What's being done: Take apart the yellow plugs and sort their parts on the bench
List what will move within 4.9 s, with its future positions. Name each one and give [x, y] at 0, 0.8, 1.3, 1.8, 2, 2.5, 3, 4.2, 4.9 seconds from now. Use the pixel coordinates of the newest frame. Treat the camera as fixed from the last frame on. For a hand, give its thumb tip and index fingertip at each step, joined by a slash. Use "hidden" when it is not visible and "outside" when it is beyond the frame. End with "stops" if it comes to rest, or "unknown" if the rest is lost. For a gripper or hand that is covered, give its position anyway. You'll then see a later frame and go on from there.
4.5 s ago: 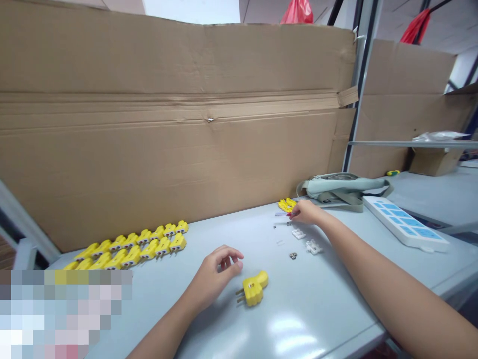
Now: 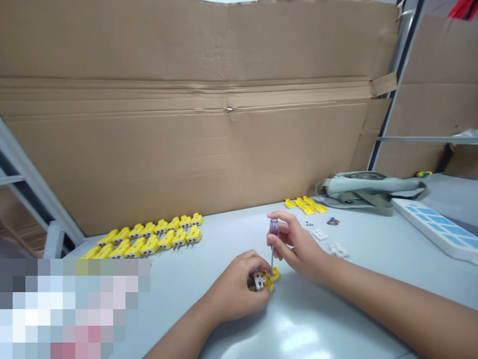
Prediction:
purple and red screwdriver: [273, 237] [276, 250] [278, 243] [282, 247] [277, 249] [281, 243] [277, 242] [271, 244] [262, 234]
left hand: [265, 290]/[273, 282] [275, 297]/[274, 282] [278, 296]/[273, 284] [276, 295]/[273, 282] [276, 294]/[273, 282] [274, 293]/[273, 282] [273, 293]/[272, 283] [264, 288]/[275, 279] [269, 279]/[274, 284]
right hand: [270, 240]/[267, 221] [274, 253]/[272, 237] [280, 228]/[275, 233] [279, 245]/[282, 240] [279, 235]/[275, 244] [277, 249]/[285, 242] [274, 247]/[273, 240] [267, 264]/[269, 260] [265, 248]/[261, 259]

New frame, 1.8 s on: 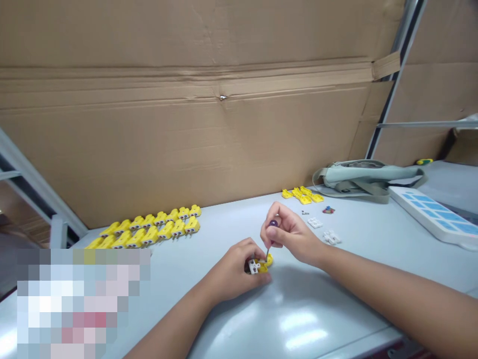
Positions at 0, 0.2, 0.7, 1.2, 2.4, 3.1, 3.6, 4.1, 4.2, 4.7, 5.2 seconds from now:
purple and red screwdriver: [272, 233] [267, 236] [272, 230] [268, 229] [263, 232] [255, 222] [251, 236] [250, 250] [250, 250] [278, 204] [298, 202]
yellow plug base shell: [265, 265] [264, 265] [264, 264] [263, 265] [261, 265] [263, 268] [254, 269] stops
left hand: [269, 278]/[266, 266] [269, 277]/[266, 267] [266, 277]/[266, 267] [266, 277]/[265, 267] [257, 272]/[268, 264] [263, 264]/[267, 268] [261, 252]/[259, 257] [260, 253]/[256, 260] [262, 254]/[256, 260] [253, 243]/[253, 241] [249, 244]/[249, 247]
right hand: [268, 231]/[273, 227] [268, 223]/[266, 231] [267, 236]/[277, 229] [265, 234]/[265, 228] [258, 250]/[262, 247] [257, 235]/[254, 246] [263, 258]/[259, 251] [260, 259]/[256, 258] [260, 259]/[256, 258] [280, 212]/[284, 214] [301, 209]/[304, 210]

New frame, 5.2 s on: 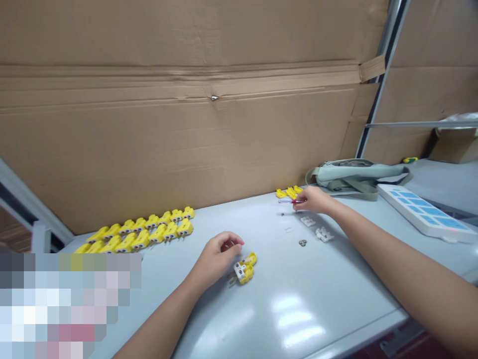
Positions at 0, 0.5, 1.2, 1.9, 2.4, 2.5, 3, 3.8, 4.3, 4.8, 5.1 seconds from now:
purple and red screwdriver: [291, 201] [280, 208] [255, 222] [250, 231] [257, 229] [255, 230] [257, 231] [250, 230] [246, 226] [250, 226] [250, 239]
yellow plug base shell: [248, 268] [248, 268] [257, 268] [258, 269] [258, 269] [257, 268] [254, 273] [257, 272] stops
white plug insert with metal prongs: [239, 271] [239, 271] [246, 267] [246, 268] [246, 269] [245, 268] [243, 266] [242, 260] [244, 261] [246, 263] [247, 264]
left hand: [242, 246]/[242, 248] [243, 247]/[242, 248] [254, 282]/[256, 265] [255, 283]/[256, 268] [255, 284]/[256, 268] [255, 283]/[256, 268] [241, 282]/[255, 269] [246, 267]/[260, 264] [250, 264]/[258, 267] [253, 256]/[254, 259] [248, 244]/[246, 253]
right hand: [294, 208]/[297, 210] [281, 213]/[283, 211] [255, 227]/[253, 199] [240, 221]/[245, 216] [250, 222]/[255, 218] [251, 222]/[257, 224] [255, 236]/[254, 232] [248, 251]/[246, 238] [249, 242]/[252, 244] [254, 242]/[253, 241] [251, 247]/[252, 245]

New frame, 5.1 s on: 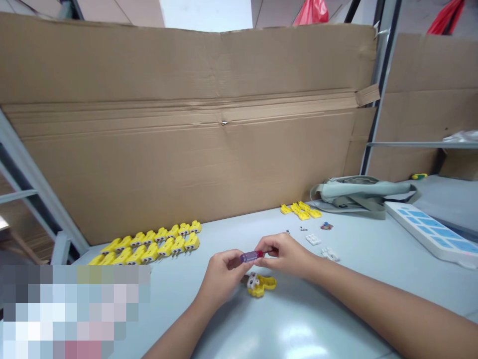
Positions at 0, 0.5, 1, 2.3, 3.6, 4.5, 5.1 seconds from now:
purple and red screwdriver: [255, 255] [254, 263] [250, 260] [270, 280] [293, 242] [265, 272] [287, 232]
left hand: [254, 261]/[252, 270] [241, 262]/[249, 268] [248, 245]/[251, 261] [257, 249]/[246, 271] [239, 243]/[239, 256] [255, 256]/[259, 254] [246, 283]/[262, 265]
right hand: [257, 264]/[258, 262] [268, 260]/[261, 264] [262, 250]/[249, 249] [264, 253]/[263, 260] [297, 249]/[297, 248] [260, 253]/[256, 256] [294, 236]/[289, 237]

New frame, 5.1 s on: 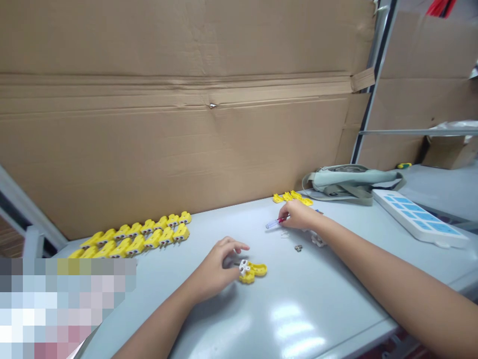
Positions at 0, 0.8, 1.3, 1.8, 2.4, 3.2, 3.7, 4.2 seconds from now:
purple and red screwdriver: [278, 221] [260, 220] [251, 253] [248, 256] [251, 235] [243, 275] [275, 207] [258, 198]
yellow plug base shell: [252, 273] [232, 249] [242, 247] [241, 248] [240, 278] [239, 264] [277, 199] hidden
white plug insert with metal prongs: [243, 267] [239, 245] [248, 245] [245, 246] [228, 237] [207, 227] [211, 228] [221, 236]
left hand: [235, 273]/[252, 254] [240, 241]/[229, 250] [248, 241]/[244, 255] [244, 239]/[241, 259] [246, 253]/[245, 228] [212, 224]/[207, 225] [217, 228]/[211, 227] [229, 243]/[225, 231]
right hand: [285, 225]/[280, 226] [255, 235]/[261, 223] [248, 260]/[262, 256] [244, 262]/[256, 253] [242, 243]/[251, 241] [248, 273]/[239, 267] [280, 212]/[281, 211] [259, 204]/[255, 198]

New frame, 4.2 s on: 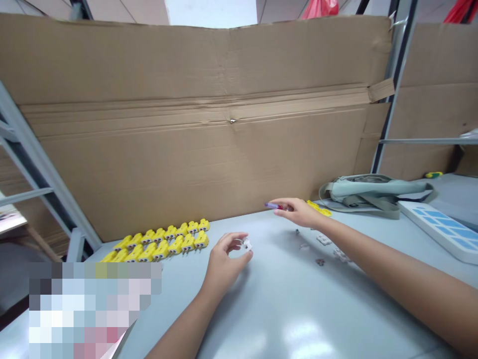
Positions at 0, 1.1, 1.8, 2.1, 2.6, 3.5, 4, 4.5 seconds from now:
purple and red screwdriver: [276, 206] [276, 246] [278, 256] [281, 258] [280, 264] [278, 262] [275, 262] [281, 264]
white plug insert with metal prongs: [246, 244] [268, 257] [265, 245] [264, 249] [269, 255] [275, 271] [278, 279] hidden
white plastic insert cap: hidden [267, 255] [267, 245] [265, 252] [267, 259] [259, 251] [250, 247] [272, 262]
left hand: [252, 251]/[247, 239] [273, 268]/[274, 259] [267, 249]/[271, 243] [266, 254]/[269, 245] [273, 265]/[268, 262] [259, 252]/[263, 252] [251, 246]/[254, 242] [276, 259]/[269, 244]
right hand: [278, 213]/[274, 206] [275, 258]/[274, 267] [268, 262]/[278, 256] [271, 266]/[267, 250] [272, 269]/[265, 256] [278, 269]/[269, 256] [273, 270]/[274, 273] [276, 278]/[268, 271]

